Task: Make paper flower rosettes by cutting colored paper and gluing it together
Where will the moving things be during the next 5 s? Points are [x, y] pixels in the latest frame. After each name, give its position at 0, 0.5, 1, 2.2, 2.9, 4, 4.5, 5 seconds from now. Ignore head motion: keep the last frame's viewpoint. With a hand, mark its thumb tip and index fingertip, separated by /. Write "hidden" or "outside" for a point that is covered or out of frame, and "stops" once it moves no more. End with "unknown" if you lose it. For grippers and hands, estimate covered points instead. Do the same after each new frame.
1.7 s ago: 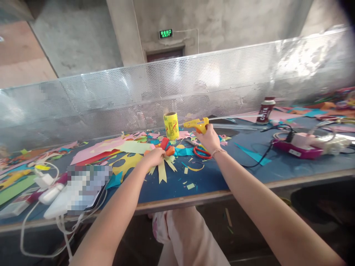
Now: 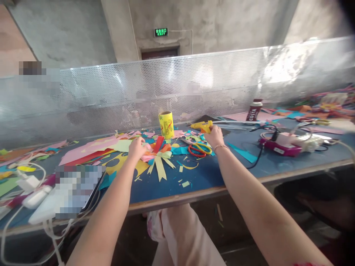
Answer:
yellow hot glue gun: [204, 127] [204, 135] [211, 137] hidden [205, 125] [212, 118] [208, 120] [205, 120]
multicolored paper flower rosette: [157, 153] [159, 153] [162, 153] [160, 156] [163, 157] [161, 139] [165, 155] [166, 151]
right hand: [206, 134]/[208, 127] [205, 139]/[204, 133] [187, 144]/[180, 139] unknown

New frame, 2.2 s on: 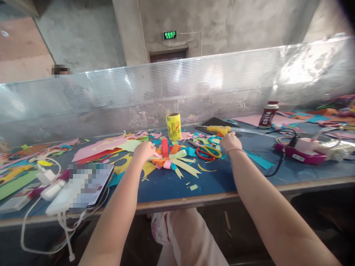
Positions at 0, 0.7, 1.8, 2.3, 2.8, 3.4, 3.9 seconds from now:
yellow hot glue gun: hidden [215, 127] [222, 120] [218, 122] [216, 122] [205, 124] [192, 134]
multicolored paper flower rosette: [168, 157] [170, 158] [169, 140] [172, 156] [173, 152] [177, 158] [178, 158]
left hand: [155, 149]/[153, 153] [165, 151]/[161, 150] [163, 141]/[164, 139] [169, 152]/[169, 151] [167, 150]/[167, 150] [168, 154]/[169, 153] [170, 158]/[173, 159]

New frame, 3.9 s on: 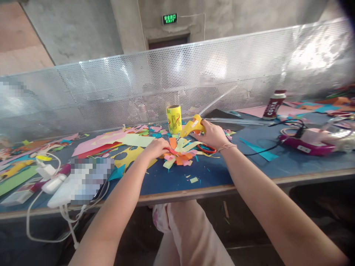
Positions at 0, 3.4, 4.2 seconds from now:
yellow hot glue gun: [192, 126] [183, 138] [198, 121]
right hand: [193, 134]/[198, 127] [192, 136]/[183, 134] [201, 128]/[206, 123]

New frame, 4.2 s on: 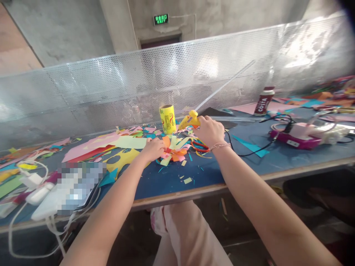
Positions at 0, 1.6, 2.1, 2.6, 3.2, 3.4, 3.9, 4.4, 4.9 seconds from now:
yellow hot glue gun: [190, 120] [191, 120] [190, 121] [189, 122] [177, 134] [177, 133] [182, 127] [179, 131] [176, 134]
right hand: [194, 127]/[198, 122] [194, 127]/[198, 121] [193, 128]/[197, 122] [192, 128]/[197, 123] [184, 139]/[183, 132] [184, 138]/[184, 132] [182, 134]/[192, 129] [184, 137]/[188, 131] [184, 139]/[184, 131]

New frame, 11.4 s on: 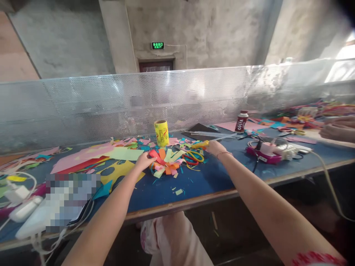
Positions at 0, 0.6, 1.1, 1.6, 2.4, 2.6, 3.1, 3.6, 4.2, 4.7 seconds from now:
multicolored paper flower rosette: [165, 163] [158, 163] [159, 162] [159, 163] [160, 162] [153, 151] [117, 131] [136, 146] [157, 163] [158, 165]
yellow paper circle: hidden hidden hidden [174, 139] [182, 138] [186, 135] [186, 134] [185, 135] [163, 153] [159, 165]
left hand: [156, 158]/[153, 158] [147, 153]/[145, 154] [147, 148]/[147, 157] [144, 149]/[144, 153] [149, 154]/[148, 150] [141, 145]/[138, 140] [110, 138]/[108, 138] unknown
right hand: [204, 146]/[204, 148] [180, 147]/[179, 149] [166, 149]/[167, 148] [176, 138]/[173, 137] [186, 138]/[184, 137] [189, 137]/[187, 135] [190, 136]/[189, 134] [188, 136]/[189, 134] [165, 150]/[166, 149] [161, 161]/[160, 161]

